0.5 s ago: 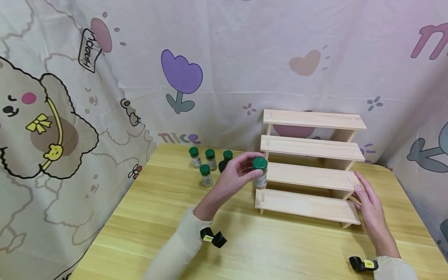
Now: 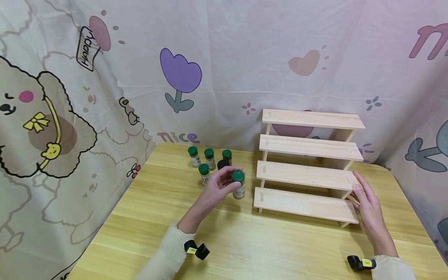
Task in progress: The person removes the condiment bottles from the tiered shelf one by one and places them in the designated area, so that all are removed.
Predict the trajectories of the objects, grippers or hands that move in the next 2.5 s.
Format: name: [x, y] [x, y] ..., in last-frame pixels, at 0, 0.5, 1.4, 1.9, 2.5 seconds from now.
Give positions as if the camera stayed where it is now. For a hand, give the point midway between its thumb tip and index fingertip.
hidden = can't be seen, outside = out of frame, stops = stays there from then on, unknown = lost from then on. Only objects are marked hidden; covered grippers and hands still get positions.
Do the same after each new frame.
green-capped spice bottle: [239, 184] [221, 190] [187, 181] [188, 176] [190, 175]
left hand: [237, 178] [217, 185] [180, 175] [181, 170] [183, 169]

